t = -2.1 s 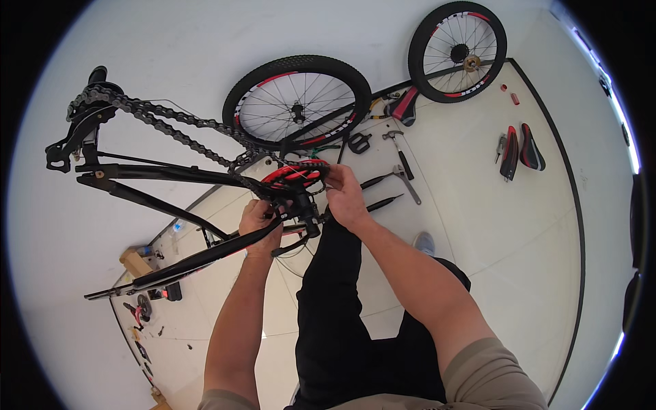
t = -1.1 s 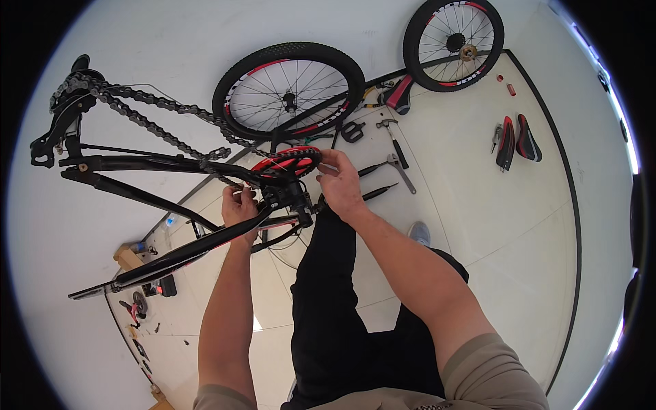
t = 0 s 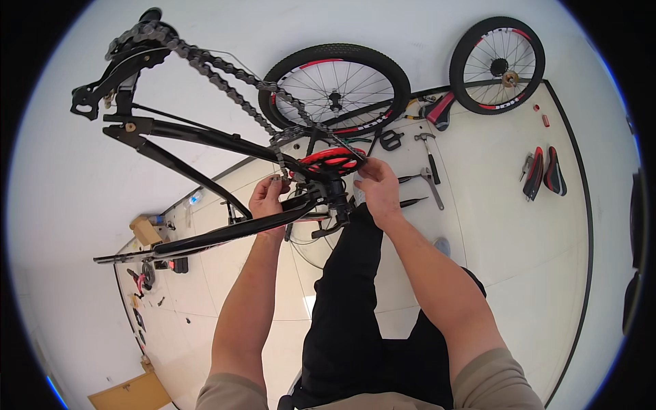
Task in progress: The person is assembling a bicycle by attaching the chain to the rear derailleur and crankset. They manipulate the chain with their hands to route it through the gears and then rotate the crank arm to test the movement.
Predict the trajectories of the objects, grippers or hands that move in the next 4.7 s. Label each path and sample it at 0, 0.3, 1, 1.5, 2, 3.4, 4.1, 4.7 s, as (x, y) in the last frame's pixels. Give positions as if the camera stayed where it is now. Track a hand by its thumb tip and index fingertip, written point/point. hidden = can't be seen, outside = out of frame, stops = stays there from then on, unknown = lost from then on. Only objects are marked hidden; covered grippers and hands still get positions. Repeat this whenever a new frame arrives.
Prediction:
metal bicycle chain: (251, 97) (269, 97) (273, 97) (260, 96) (234, 104) (230, 106) (223, 110) (222, 110)
left hand: (276, 180)/(278, 177) (277, 180)/(280, 176) (289, 183)/(289, 176) (269, 178)/(274, 173) (267, 178)/(275, 175) (293, 178)/(293, 183) stops

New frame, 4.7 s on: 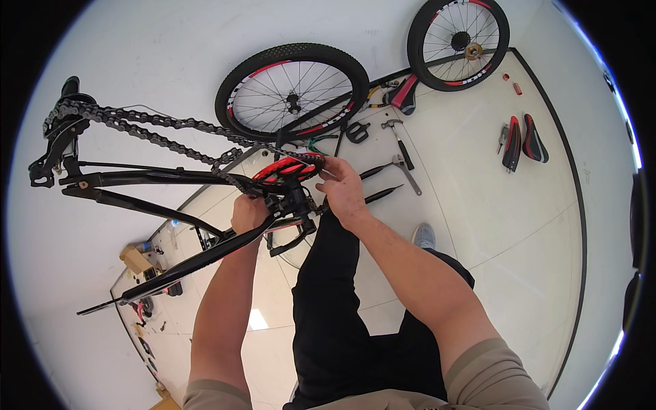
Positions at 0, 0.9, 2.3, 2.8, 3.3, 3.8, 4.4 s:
metal bicycle chain: (179, 134) (186, 139) (182, 127) (203, 122) (264, 95) (274, 88) (203, 118)
left hand: (262, 192)/(262, 194) (263, 194)/(264, 193) (253, 195)/(257, 195) (239, 192)/(255, 195) (237, 187)/(260, 190) (239, 189)/(261, 195) (256, 193)/(261, 195)
right hand: (326, 183)/(321, 159) (328, 185)/(328, 170) (315, 181)/(311, 172) (320, 174)/(315, 171) (330, 167)/(327, 162) (330, 177)/(324, 170) (312, 181)/(309, 174)

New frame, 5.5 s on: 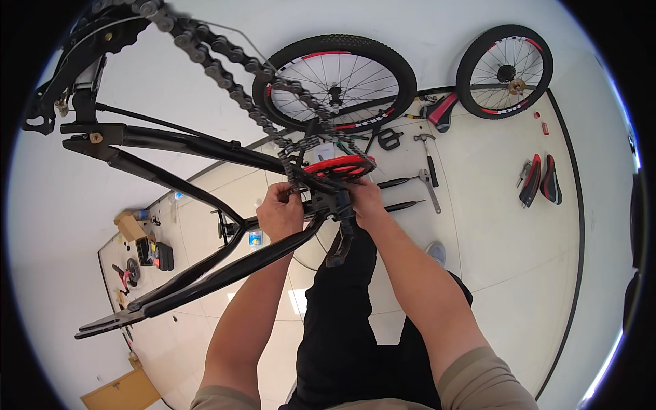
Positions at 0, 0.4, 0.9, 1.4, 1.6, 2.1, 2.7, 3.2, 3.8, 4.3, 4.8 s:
black and red bicycle frame: (246, 205) (247, 207) (251, 202) (247, 199) (246, 201) (247, 193) (252, 198) (248, 199) (240, 197) (251, 203) (236, 253)
metal bicycle chain: (261, 97) (299, 97) (251, 95) (234, 94) (253, 96) (259, 88) (263, 91) (252, 93) (235, 97) (232, 97) (302, 133)
left hand: (294, 190)/(289, 188) (284, 186)/(282, 183) (272, 181)/(273, 181) (266, 183)/(269, 179) (264, 177)/(269, 177) (261, 174)/(275, 177) (286, 178)/(286, 177) (296, 199)/(293, 175) (253, 244)/(244, 220) (85, 255)/(107, 208) (106, 217)/(125, 208)
right hand: (342, 182)/(340, 177) (343, 181)/(339, 176) (341, 181)/(335, 178) (359, 178)/(362, 165) (363, 176)/(366, 154) (363, 165)/(365, 154) (365, 165)/(361, 154) (364, 166)/(362, 156) (362, 166)/(360, 157) (368, 173)/(366, 155) (430, 174)/(434, 160)

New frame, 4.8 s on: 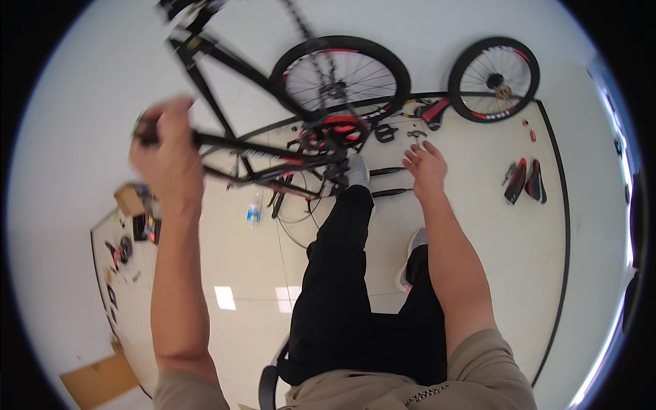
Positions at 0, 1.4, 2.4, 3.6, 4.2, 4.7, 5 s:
black and red bicycle frame: (261, 149) (276, 145) (286, 150) (282, 150) (281, 152) (276, 155) (275, 155)
metal bicycle chain: (323, 72) (316, 67) (319, 68) (316, 61) (318, 58) stops
left hand: (178, 95)/(185, 102) (189, 80)/(192, 103) (189, 84)/(193, 99) (186, 88)/(191, 102) (197, 91)/(200, 106) (213, 90)/(212, 108) (214, 92)/(212, 109)
right hand: (416, 150)/(421, 142) (502, 310)/(502, 296) (498, 310)/(496, 295) (501, 313)/(497, 302) (523, 307)/(511, 301) (522, 300)/(512, 298) (522, 299)/(514, 296)

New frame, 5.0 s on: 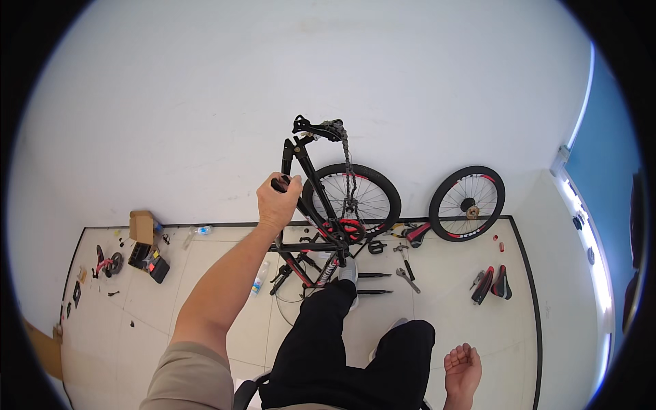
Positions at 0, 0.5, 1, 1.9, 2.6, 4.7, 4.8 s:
left hand: (298, 179)/(290, 188) (295, 178)/(290, 180) (293, 176)/(287, 182) (292, 177)/(286, 182) (291, 178)/(286, 182) stops

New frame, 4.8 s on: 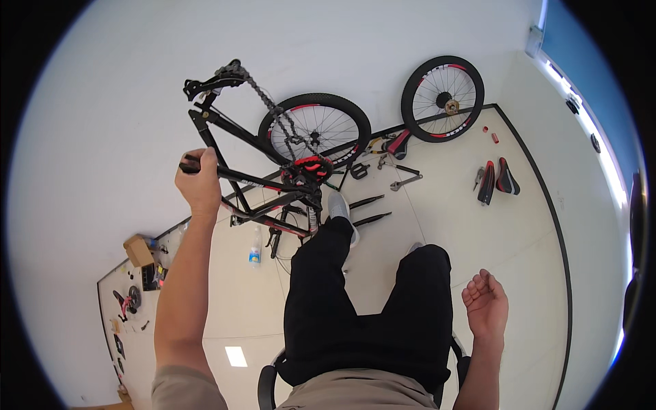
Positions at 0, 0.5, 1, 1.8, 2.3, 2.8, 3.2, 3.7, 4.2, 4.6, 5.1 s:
left hand: (207, 150)/(207, 155) (207, 145)/(206, 150) (211, 147)/(209, 154) (202, 140)/(201, 148) (203, 141)/(203, 148) (212, 142)/(210, 152) (219, 142)/(215, 152) (210, 139)/(206, 147) (206, 143)/(204, 150) (206, 144)/(205, 149) (217, 144)/(213, 156)

